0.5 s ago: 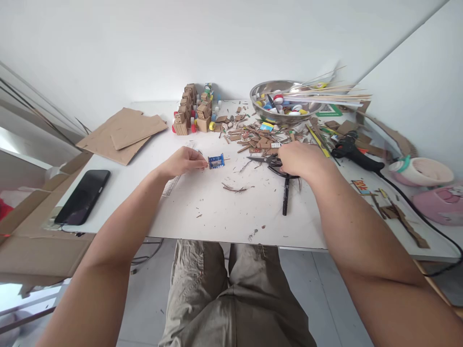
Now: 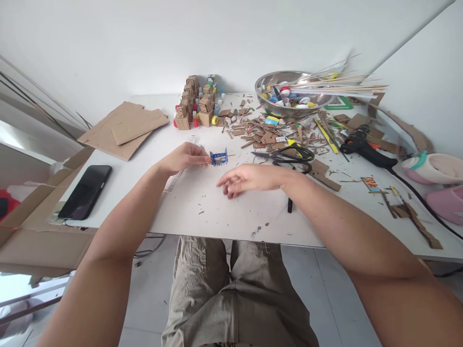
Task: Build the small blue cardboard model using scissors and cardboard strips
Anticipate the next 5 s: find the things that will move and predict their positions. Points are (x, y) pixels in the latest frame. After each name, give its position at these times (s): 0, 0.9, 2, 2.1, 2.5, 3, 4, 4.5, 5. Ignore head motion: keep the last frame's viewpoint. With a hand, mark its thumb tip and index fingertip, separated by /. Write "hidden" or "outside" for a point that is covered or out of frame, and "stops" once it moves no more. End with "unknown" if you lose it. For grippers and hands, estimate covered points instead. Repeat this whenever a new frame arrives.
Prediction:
small blue cardboard model: (218, 158) (222, 166) stops
left hand: (213, 162)/(204, 165) (212, 166)/(206, 170) (210, 150)/(204, 152) (217, 147)/(208, 151) (217, 144)/(228, 157) (202, 121)/(238, 153) (195, 125)/(245, 163) (220, 165)/(237, 186) (192, 135)/(210, 136)
right hand: (221, 194)/(213, 191) (231, 167)/(230, 169) (233, 165)/(227, 161) (235, 157)/(227, 150) (223, 154)/(220, 148) (233, 145)/(229, 152) (234, 149)/(231, 156) (221, 167)/(216, 171) (291, 104)/(283, 132)

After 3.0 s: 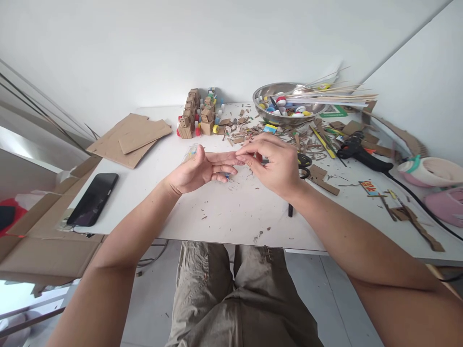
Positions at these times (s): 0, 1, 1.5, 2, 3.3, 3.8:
left hand: (204, 131)/(239, 160) (198, 135)/(245, 169) (222, 171)/(239, 191) (195, 144)/(212, 144) (222, 174)/(221, 178) (220, 172)/(220, 177)
right hand: (234, 152)/(229, 159) (235, 156)/(232, 163) (222, 174)/(218, 177) (286, 114)/(281, 140) (230, 174)/(228, 181) (229, 171)/(225, 178)

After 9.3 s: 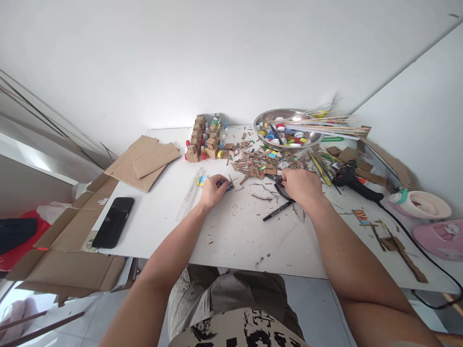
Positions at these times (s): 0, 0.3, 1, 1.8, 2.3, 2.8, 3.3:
black scissors: (281, 186) (281, 185) (281, 186) (273, 187) (272, 185) (269, 186) (268, 187)
black pen: (278, 210) (277, 210) (277, 211) (269, 209) stops
right hand: (285, 181)/(275, 182) (287, 180)/(277, 181) (286, 180)/(276, 178) (273, 180)/(264, 177) (275, 181)/(265, 177) (272, 181)/(261, 179) (272, 183)/(260, 179)

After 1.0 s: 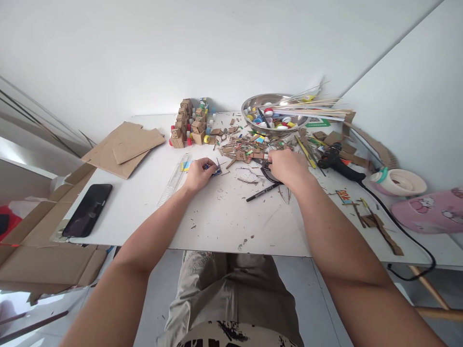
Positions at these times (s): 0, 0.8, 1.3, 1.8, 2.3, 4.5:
black scissors: (268, 170) (260, 171) (260, 169) (256, 170) (255, 171) (261, 172)
right hand: (273, 164)/(264, 163) (261, 165)/(252, 163) (263, 165)/(253, 163) (259, 165)/(249, 165) (259, 167)/(247, 165) (337, 122)/(329, 117)

